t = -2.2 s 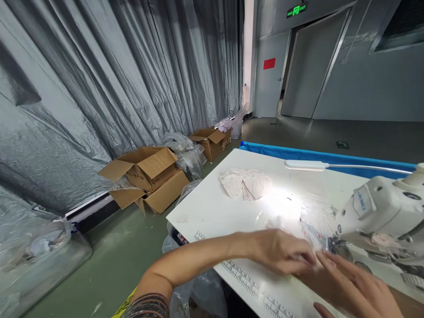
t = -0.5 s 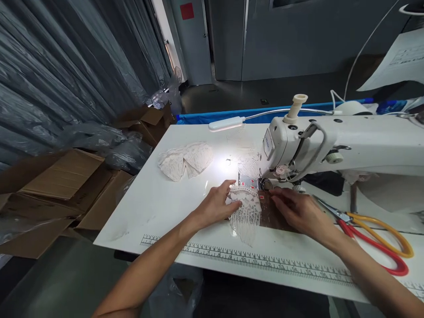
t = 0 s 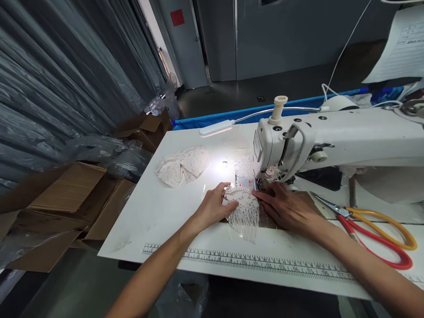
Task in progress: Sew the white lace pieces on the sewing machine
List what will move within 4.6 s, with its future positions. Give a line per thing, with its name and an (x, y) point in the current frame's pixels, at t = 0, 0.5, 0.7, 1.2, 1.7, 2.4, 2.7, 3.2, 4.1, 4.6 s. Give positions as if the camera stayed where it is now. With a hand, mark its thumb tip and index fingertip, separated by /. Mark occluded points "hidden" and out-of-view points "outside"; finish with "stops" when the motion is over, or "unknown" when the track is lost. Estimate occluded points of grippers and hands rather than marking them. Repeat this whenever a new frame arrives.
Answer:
white lace piece: (244, 210) (241, 209) (242, 210) (244, 211) (242, 212) (247, 216) (247, 216) (250, 207) (252, 205) (253, 204)
left hand: (239, 204)/(232, 187) (238, 203)/(230, 186) (239, 204)/(232, 187) (240, 205)/(232, 187) (237, 200)/(228, 184) (254, 209)/(255, 199) (254, 210)/(253, 195) (256, 203)/(256, 189) (257, 202)/(257, 190) (257, 207)/(258, 198)
right hand: (265, 204)/(253, 192) (264, 208)/(251, 196) (264, 209)/(252, 195) (269, 215)/(254, 204) (269, 219)/(253, 212) (269, 220)/(252, 210) (269, 218)/(252, 207) (269, 213)/(255, 201) (268, 212)/(257, 202) (270, 209)/(258, 198)

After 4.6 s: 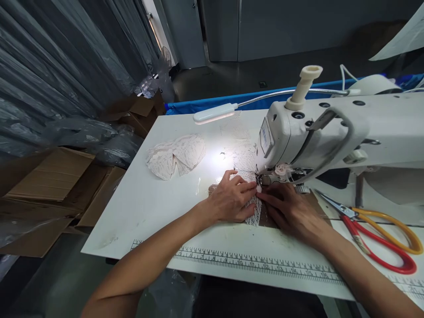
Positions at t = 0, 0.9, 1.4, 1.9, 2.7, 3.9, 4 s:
white lace piece: (252, 201) (247, 187) (251, 188) (248, 187) (251, 183) (249, 178) (249, 177)
left hand: (256, 205)/(257, 195) (243, 176)/(245, 165) (253, 208)/(254, 200) (255, 206)/(252, 206) (254, 202)/(254, 204) (251, 217)/(253, 211) (251, 217)/(253, 211)

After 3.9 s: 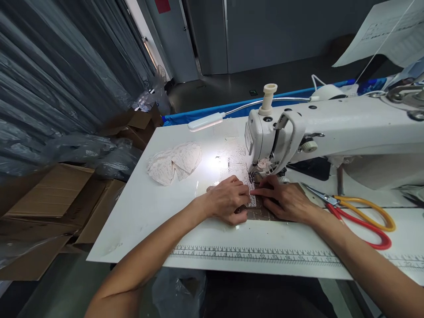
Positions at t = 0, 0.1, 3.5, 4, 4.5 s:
white lace piece: (241, 176) (241, 175) (237, 165) stops
white lace piece: hidden hidden (178, 165) (250, 211) (244, 220)
left hand: (246, 212)/(248, 207) (246, 212)/(248, 207) (183, 166)/(183, 172) (241, 202)/(237, 208) (255, 221)/(240, 188)

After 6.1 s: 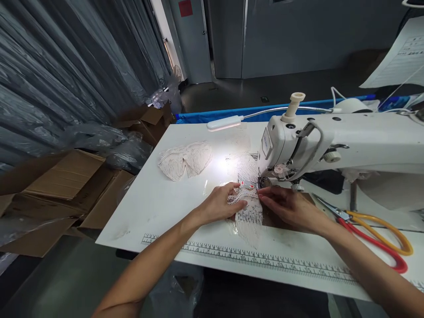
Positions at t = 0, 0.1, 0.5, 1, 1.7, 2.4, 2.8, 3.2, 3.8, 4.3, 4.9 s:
white lace piece: (248, 209) (248, 210) (244, 211) (244, 210) (245, 214) (243, 212) (248, 217) (250, 209) (252, 204) stops
left hand: (249, 204)/(242, 186) (245, 203)/(241, 187) (242, 201)/(236, 185) (245, 203)/(236, 188) (244, 203)/(238, 190) (236, 195)/(236, 187) (255, 208)/(256, 203) (256, 204)/(258, 193) (256, 197)/(260, 188) (257, 198)/(260, 187) (257, 198)/(260, 195)
right hand: (262, 201)/(256, 197) (267, 200)/(260, 194) (265, 204)/(255, 190) (268, 211)/(256, 200) (270, 222)/(255, 215) (269, 220)/(254, 214) (270, 220)/(254, 214) (270, 215)/(255, 206) (270, 210)/(257, 199) stops

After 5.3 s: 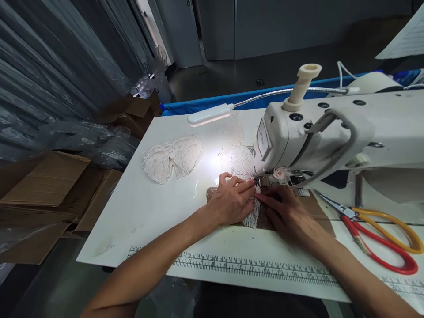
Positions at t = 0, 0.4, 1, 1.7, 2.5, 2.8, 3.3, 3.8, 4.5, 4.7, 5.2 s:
white lace piece: (251, 201) (251, 193) (245, 189) (246, 185) (246, 183) (246, 184) (247, 181) (246, 181) (247, 180) (245, 176) (244, 170)
left hand: (254, 200)/(258, 193) (255, 194)/(255, 186) (243, 173)/(243, 169) (255, 205)/(251, 206) (254, 205)/(251, 207) (256, 209)/(256, 206) (255, 208)/(256, 209) (254, 211)/(256, 211) (253, 223)/(250, 216) (255, 223)/(255, 212) (255, 218)/(256, 199)
right hand: (269, 208)/(255, 196) (271, 204)/(255, 189) (277, 210)/(263, 196) (261, 215)/(259, 208) (259, 211)/(256, 206) (263, 207)/(258, 203) (268, 216)/(253, 209) (268, 205)/(256, 190) (268, 209)/(255, 198) (269, 205)/(255, 196) (271, 203)/(255, 191)

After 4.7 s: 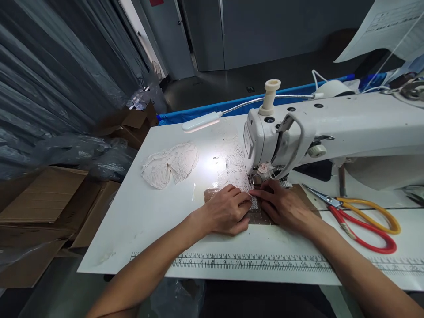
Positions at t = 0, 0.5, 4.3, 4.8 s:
white lace piece: hidden hidden (247, 216) (252, 232)
left hand: (251, 220)/(251, 209) (251, 215)/(251, 198) (263, 250)/(259, 240) unknown

